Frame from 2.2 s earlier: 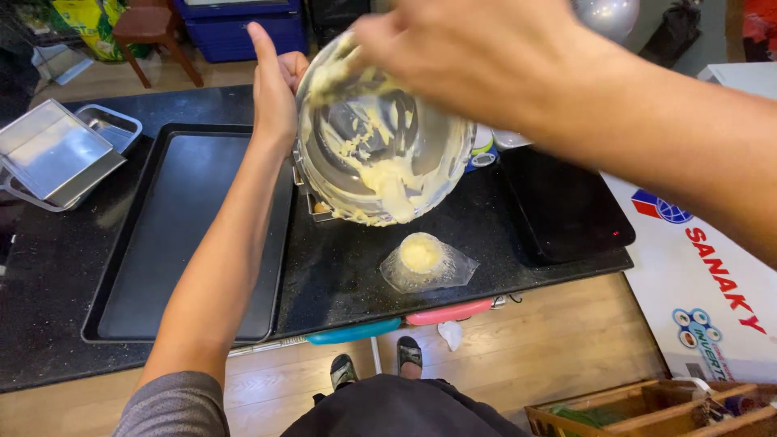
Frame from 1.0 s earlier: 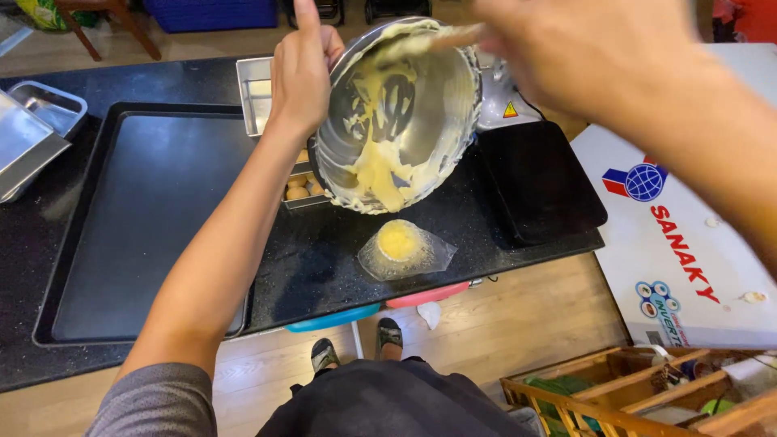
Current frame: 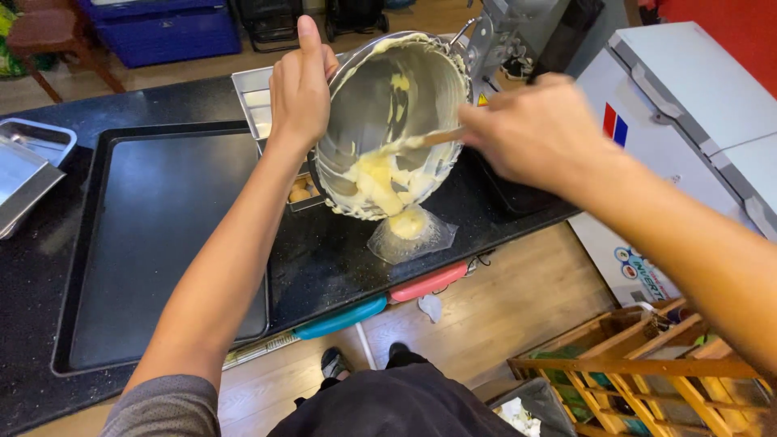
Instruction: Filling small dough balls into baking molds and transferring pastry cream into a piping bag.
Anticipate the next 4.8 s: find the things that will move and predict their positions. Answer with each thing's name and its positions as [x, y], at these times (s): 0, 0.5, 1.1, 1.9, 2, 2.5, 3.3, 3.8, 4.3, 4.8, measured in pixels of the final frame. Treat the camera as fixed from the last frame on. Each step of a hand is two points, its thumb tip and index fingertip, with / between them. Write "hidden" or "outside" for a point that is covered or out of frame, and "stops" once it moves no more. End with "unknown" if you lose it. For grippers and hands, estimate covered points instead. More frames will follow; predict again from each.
stainless steel mixing bowl: [391, 125] [423, 139] [444, 146] [442, 138] [443, 137] [435, 140] [423, 141] [457, 149] [431, 141] [420, 139]
blue spatula with wooden handle: [435, 138] [507, 115] [544, 155] [483, 181] [483, 184] [487, 211] [510, 243] [476, 195] [471, 227] [515, 223]
left hand: [304, 22]/[320, 87] [358, 40]/[358, 95] [401, 100]/[376, 138] [391, 112]/[366, 152] [398, 122]/[367, 159] [391, 127]/[359, 161] [372, 121]/[349, 157] [400, 137]/[368, 171] [381, 146]/[355, 177] [346, 130]/[341, 162]
right hand: [462, 140]/[485, 126] [555, 122]/[592, 125] [589, 181]/[613, 191] [519, 194]/[539, 197] [520, 196]/[541, 202] [528, 225]/[549, 230] [557, 264]/[576, 264] [515, 204]/[533, 212] [520, 238]/[542, 244] [572, 249]/[601, 258]

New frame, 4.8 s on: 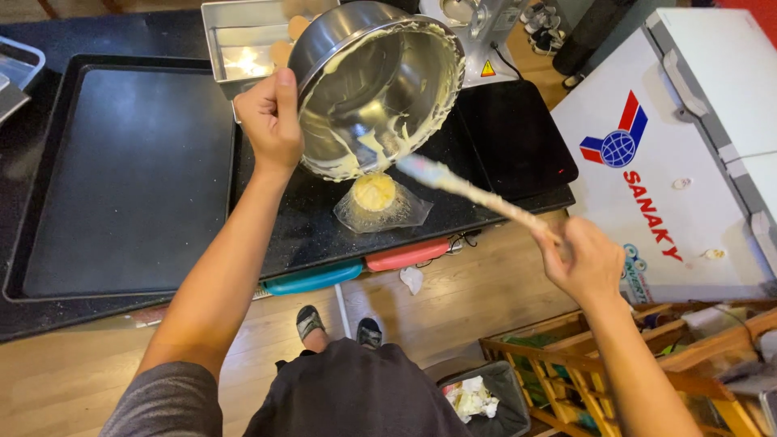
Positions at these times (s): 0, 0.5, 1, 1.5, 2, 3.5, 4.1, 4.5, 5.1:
stainless steel mixing bowl: [375, 91] [379, 83] [328, 65] [299, 71] [320, 94] [330, 71] [293, 75] [294, 77] [330, 74]
blue spatula with wooden handle: [481, 197] [378, 207] [446, 199] [428, 223] [505, 111] [428, 222] [490, 162] [473, 175] [419, 226]
left hand: [286, 72]/[285, 110] [281, 85]/[314, 120] [194, 64]/[243, 98] [152, 63]/[202, 102] [149, 4]/[208, 68] [208, 91]/[250, 119] [104, 31]/[195, 64] [115, 30]/[191, 78] [191, 71]/[240, 112]
right hand: [536, 230]/[563, 243] [416, 234]/[416, 251] [481, 240]/[490, 253] [475, 248]/[494, 248] [585, 149]/[618, 156] [474, 251]/[494, 254] [535, 204]/[546, 218] [516, 213]/[529, 226] [466, 274]/[478, 288]

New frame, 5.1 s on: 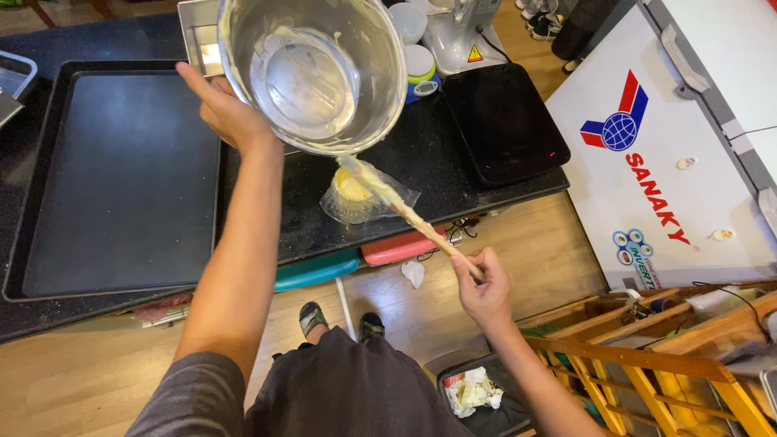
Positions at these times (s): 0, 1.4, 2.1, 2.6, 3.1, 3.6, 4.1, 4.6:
stainless steel mixing bowl: [312, 67] [225, 60] [253, 66] [248, 67] [222, 70] [239, 71] [227, 76] [189, 74]
blue spatula with wooden handle: [408, 214] [346, 134] [317, 86] [302, 99] [335, 119] [313, 78] [338, 86] [401, 129]
left hand: [178, 69]/[227, 108] [74, 89]/[152, 114] [110, 86]/[178, 118] [100, 96]/[171, 121] [77, 97]/[156, 117] [100, 103]/[163, 127] [88, 105]/[156, 130] [32, 99]/[119, 130]
right hand: [456, 259]/[469, 272] [403, 185]/[414, 166] [381, 143]/[390, 135] [363, 150]/[375, 139] [391, 171]/[402, 155] [374, 147]/[385, 132] [380, 159]/[397, 146] [461, 161]/[485, 155]

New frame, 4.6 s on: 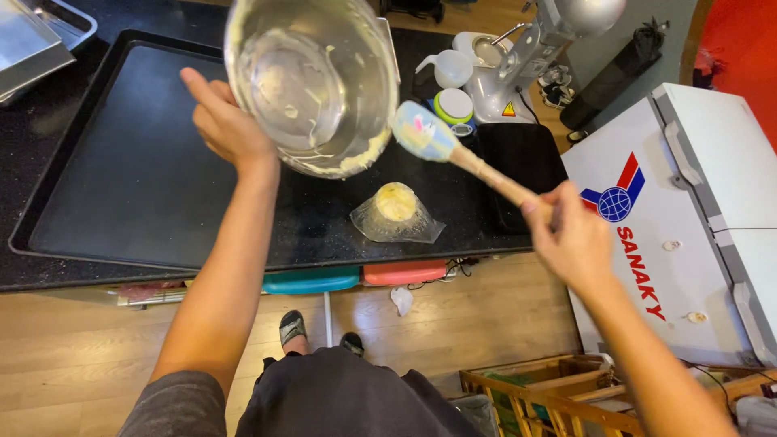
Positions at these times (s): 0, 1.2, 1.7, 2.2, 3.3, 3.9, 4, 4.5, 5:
stainless steel mixing bowl: [312, 83] [343, 91] [357, 98] [363, 93] [362, 112] [373, 132] [366, 131] [385, 120] [370, 104]
blue spatula with wooden handle: [478, 166] [433, 227] [497, 216] [438, 233] [511, 215] [432, 86] [446, 50] [388, 201] [459, 152]
left hand: [183, 78]/[237, 117] [235, 76]/[273, 115] [228, 81]/[266, 120] [248, 97]/[291, 127] [215, 72]/[269, 107] outside/[318, 72] outside/[313, 62] [294, 33]/[322, 98] [208, 71]/[262, 114]
right hand: [530, 205]/[551, 203] [465, 267]/[480, 270] [541, 255]/[558, 258] [473, 275]/[486, 284] [557, 261]/[578, 269] [506, 77]/[513, 83] [529, 49]/[537, 58] [435, 231]/[454, 245] [490, 192]/[509, 208]

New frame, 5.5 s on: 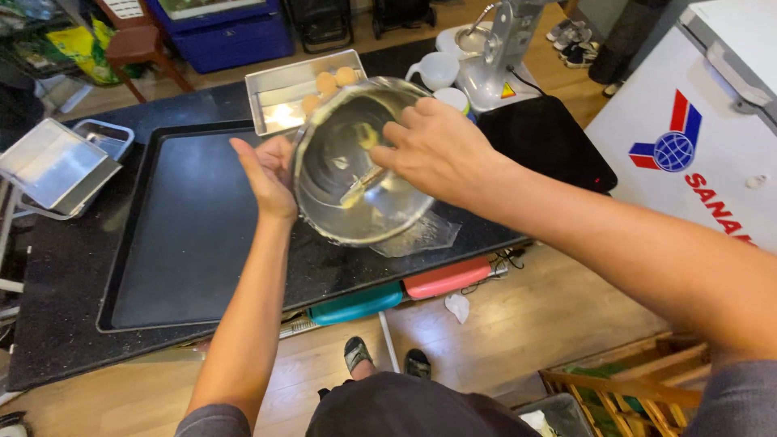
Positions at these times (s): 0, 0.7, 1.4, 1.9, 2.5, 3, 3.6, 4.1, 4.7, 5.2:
stainless steel mixing bowl: [364, 163] [374, 151] [357, 129] [345, 137] [366, 138] [341, 147] [252, 157] [253, 187] [251, 188] [424, 157]
blue spatula with wooden handle: [367, 181] [412, 119] [344, 193] [384, 192] [371, 195] [454, 179] [453, 244] [515, 221] [447, 240] [559, 177]
left hand: [233, 145]/[283, 170] [252, 141]/[295, 170] [227, 186]/[287, 184] [216, 181]/[269, 186] [257, 165]/[305, 172] [228, 173]/[278, 183] [126, 227]/[191, 224] [123, 270]/[195, 255] [120, 283]/[191, 273] [320, 179]/[370, 188]
right hand: [401, 157]/[390, 151] [462, 95]/[477, 99] [389, 234]/[395, 247] [442, 235]/[451, 253] [419, 243]/[422, 259] [486, 234]/[484, 247] [495, 278]/[510, 277] [558, 259]/[566, 263] [491, 270]/[504, 265] [604, 223]/[613, 227]

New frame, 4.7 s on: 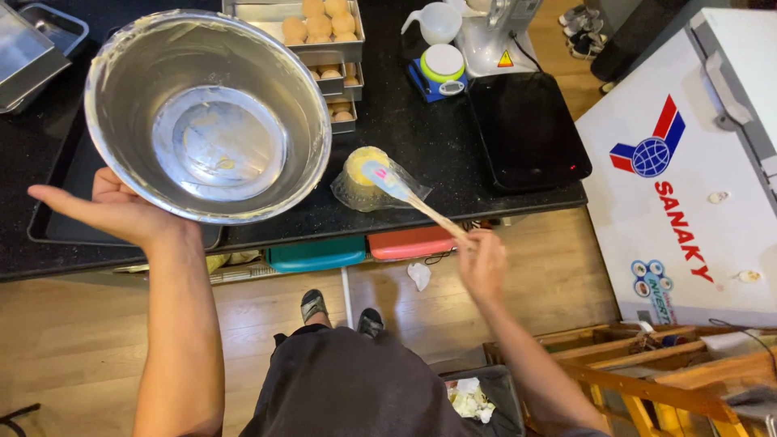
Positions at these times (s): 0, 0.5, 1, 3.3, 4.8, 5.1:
stainless steel mixing bowl: [208, 117] [406, 110] [525, 140] hidden hidden hidden
blue spatula with wooden handle: [420, 205] [543, 155] [532, 156] hidden hidden hidden
large black baking tray: [79, 170] [79, 170] [79, 170] outside hidden outside
left hand: [40, 203]/[131, 203] [285, 117]/[342, 136] [450, 140]/[486, 160] outside outside outside
right hand: [459, 241]/[472, 237] [578, 209]/[585, 214] [564, 157]/[553, 166] outside outside outside

